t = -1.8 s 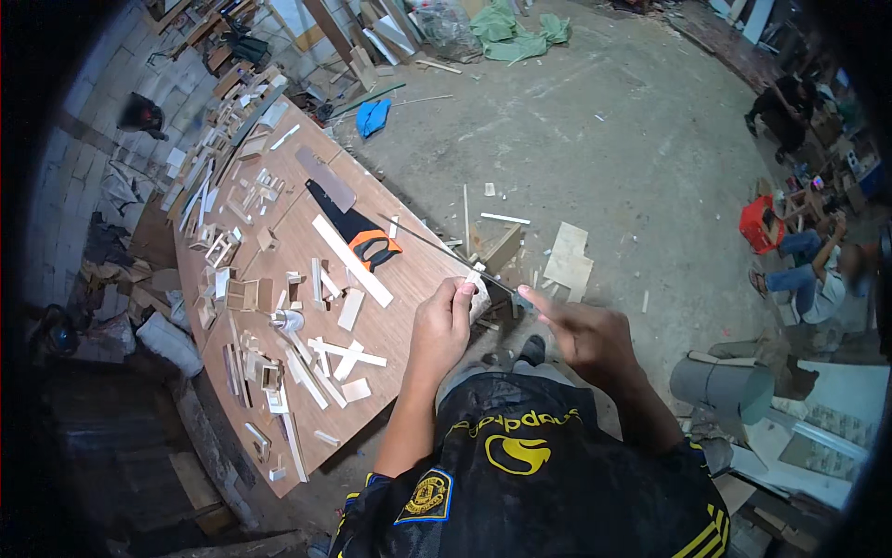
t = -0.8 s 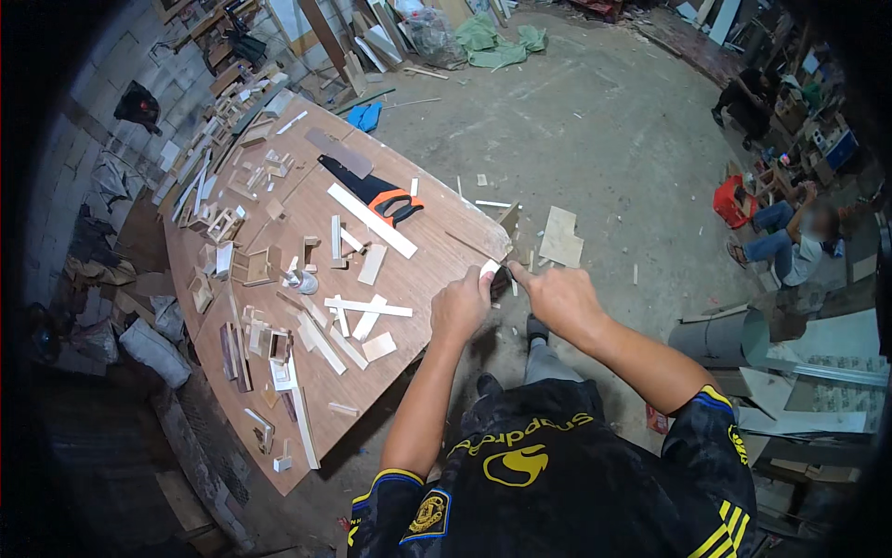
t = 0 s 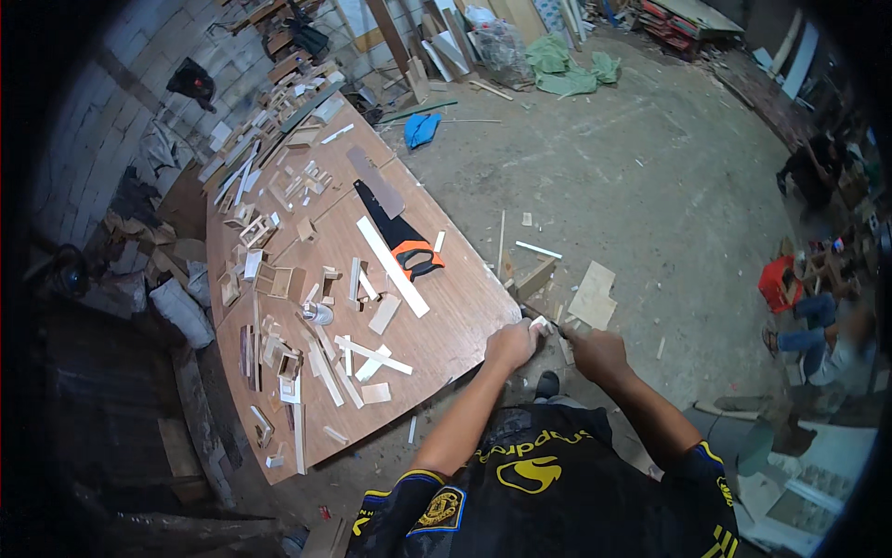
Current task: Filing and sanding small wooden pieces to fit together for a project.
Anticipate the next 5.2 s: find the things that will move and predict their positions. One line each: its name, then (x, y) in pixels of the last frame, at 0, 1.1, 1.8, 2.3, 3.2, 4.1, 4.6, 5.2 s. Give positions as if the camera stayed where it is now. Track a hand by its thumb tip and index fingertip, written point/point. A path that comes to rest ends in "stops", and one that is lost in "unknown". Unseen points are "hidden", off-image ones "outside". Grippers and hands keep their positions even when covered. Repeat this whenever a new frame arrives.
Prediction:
thin hacksaw blade with wrapped handle: (544, 319) (503, 282) stops
small pale wooden strip: (537, 328) (483, 299) (487, 299) stops
left hand: (537, 323)/(525, 330) (490, 277)/(484, 270) (486, 275)/(476, 263) stops
right hand: (578, 343)/(566, 327) (521, 290)/(518, 283) (513, 286)/(514, 284) stops

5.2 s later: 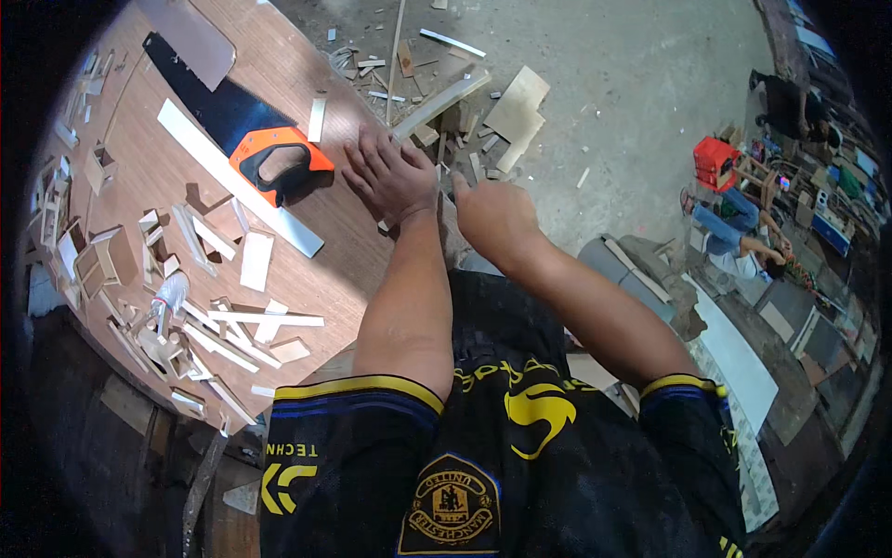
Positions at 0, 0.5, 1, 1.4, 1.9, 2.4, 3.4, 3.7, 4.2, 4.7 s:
thin hacksaw blade with wrapped handle: (446, 193) (440, 184) (444, 180) (446, 177) (449, 173) (450, 171) (447, 177) (443, 169) (448, 165) (454, 161)
right hand: (469, 203)/(466, 191) (458, 194)/(454, 171) (445, 185)/(454, 187) (441, 181)/(449, 177) (465, 190)/(472, 190) (477, 200)/(469, 186) (475, 209)/(458, 180) (470, 201)/(454, 170) (454, 196)/(483, 141) (545, 162)/(561, 118)

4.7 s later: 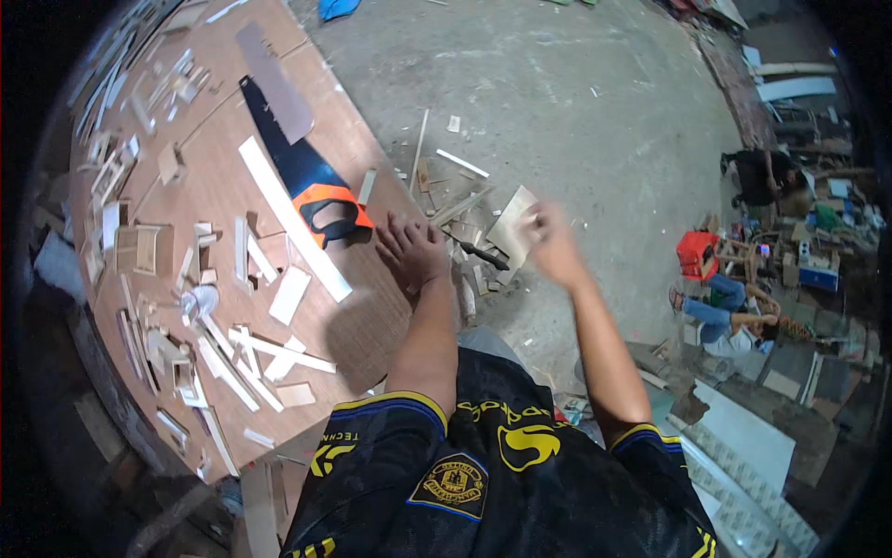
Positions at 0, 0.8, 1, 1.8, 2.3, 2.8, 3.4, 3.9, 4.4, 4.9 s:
right hand: (530, 226)/(539, 193) (482, 266)/(478, 260) (476, 265)/(473, 260) (474, 266)/(479, 272) (483, 259)/(485, 264) (479, 268)/(481, 274) (485, 264)/(487, 267) stops

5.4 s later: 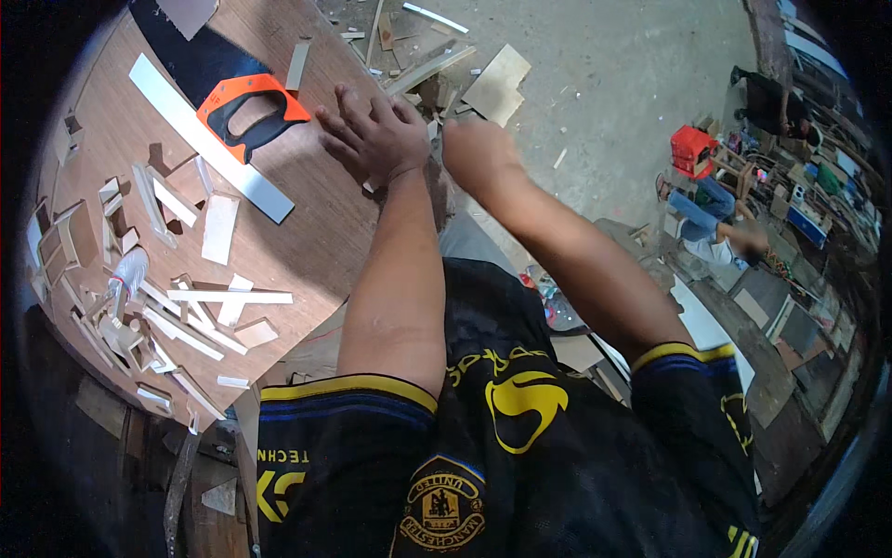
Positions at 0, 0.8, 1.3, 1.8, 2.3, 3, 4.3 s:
thin hacksaw blade with wrapped handle: (435, 121) (440, 135) (445, 135) (450, 139) (433, 153) (433, 153) (559, 205)
small pale wooden strip: (401, 159) (394, 165) (395, 160) (386, 163) (389, 172) (392, 174) (398, 145)
left hand: (387, 104)/(372, 97) (385, 104)/(372, 103) (384, 109)/(374, 107) (381, 112)/(370, 114) (385, 119)/(371, 119) (387, 116)/(371, 116) (411, 151)/(400, 128)
right hand: (460, 143)/(462, 147) (462, 156)/(456, 151) (482, 169)/(477, 166) (477, 189)/(458, 156) (455, 170)/(454, 166) (460, 167)/(453, 157) (575, 273)/(578, 248)

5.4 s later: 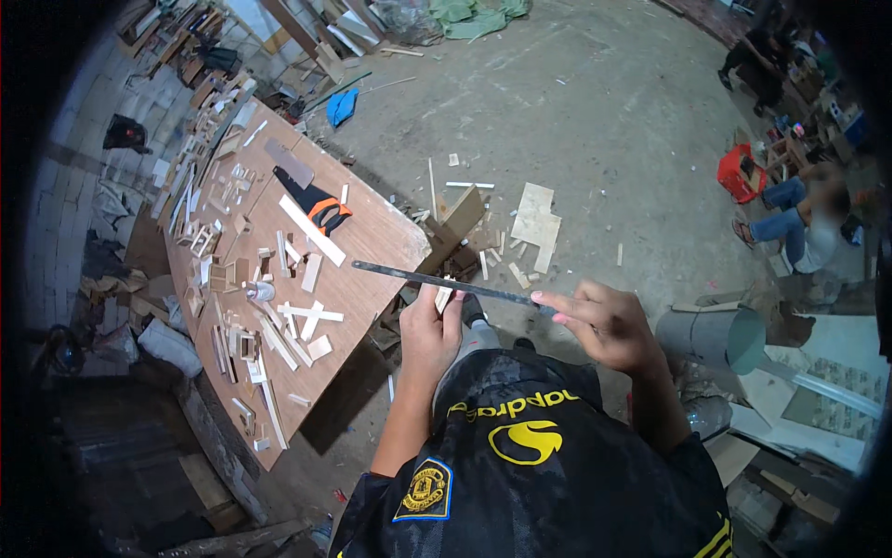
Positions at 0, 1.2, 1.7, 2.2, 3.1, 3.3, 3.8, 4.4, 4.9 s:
thin hacksaw blade with wrapped handle: (449, 283) (417, 345) (350, 374) (268, 411) (340, 350) (369, 315) (406, 295) (419, 299) (447, 297)
small pale wooden strip: (442, 300) (420, 359) (371, 384) (310, 418) (368, 359) (387, 330) (377, 307) (443, 324) (453, 323)
left hand: (456, 292)/(451, 293) (443, 353)/(443, 360) (387, 382)/(394, 396) (320, 416)/(325, 416) (382, 355)/(384, 357) (403, 326)/(404, 327) (406, 306)/(405, 309) (468, 323)/(464, 323) (485, 323)/(482, 330)
right hand: (565, 319)/(545, 297) (523, 371)/(499, 349) (448, 412)/(420, 395) (335, 439)/(310, 425) (430, 402)/(408, 380) (467, 369)/(446, 346) (506, 332)/(480, 309) (537, 342)/(513, 318) (551, 352)/(537, 327)

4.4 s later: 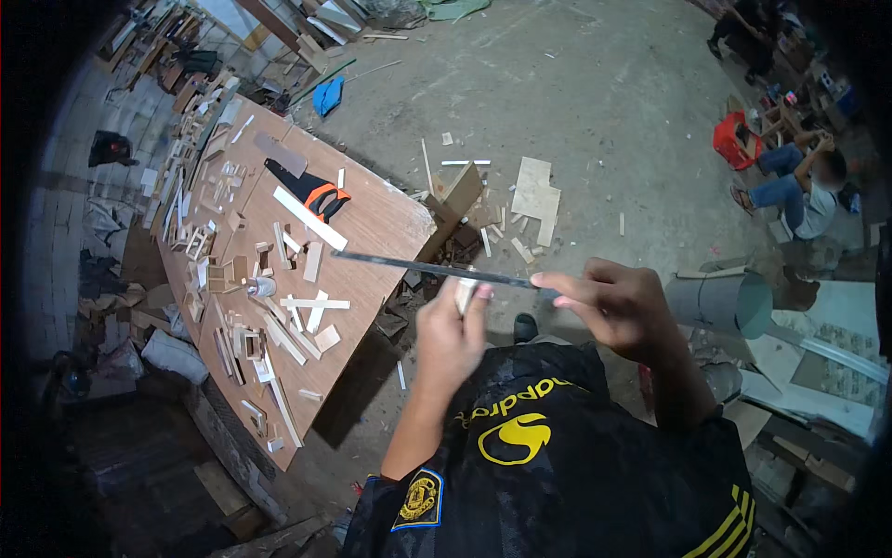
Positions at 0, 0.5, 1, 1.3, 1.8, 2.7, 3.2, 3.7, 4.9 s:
thin hacksaw blade with wrapped handle: (440, 271) (470, 266) (553, 216) (414, 229) (278, 352) (237, 342) (232, 333) (249, 341) (383, 207)
small pale wooden strip: (464, 297) (475, 295) (457, 319) (447, 372) (358, 420) (294, 417) (272, 369) hidden (270, 369)
left hand: (491, 294)/(486, 294) (509, 293)/(505, 301) (464, 316)/(472, 318) (433, 345)/(459, 360) (348, 395)/(374, 407) (285, 409)/(302, 412) (265, 366)/(281, 365) (270, 337)/(281, 329) (254, 358)/(273, 360)
right hand: (566, 308)/(543, 282) (581, 318)/(566, 291) (622, 310)/(614, 287) (488, 360)/(485, 323) (363, 394)/(360, 380) (290, 405)/(289, 397) (269, 354)/(269, 348) (280, 328)/(275, 321) (400, 227)/(403, 215)

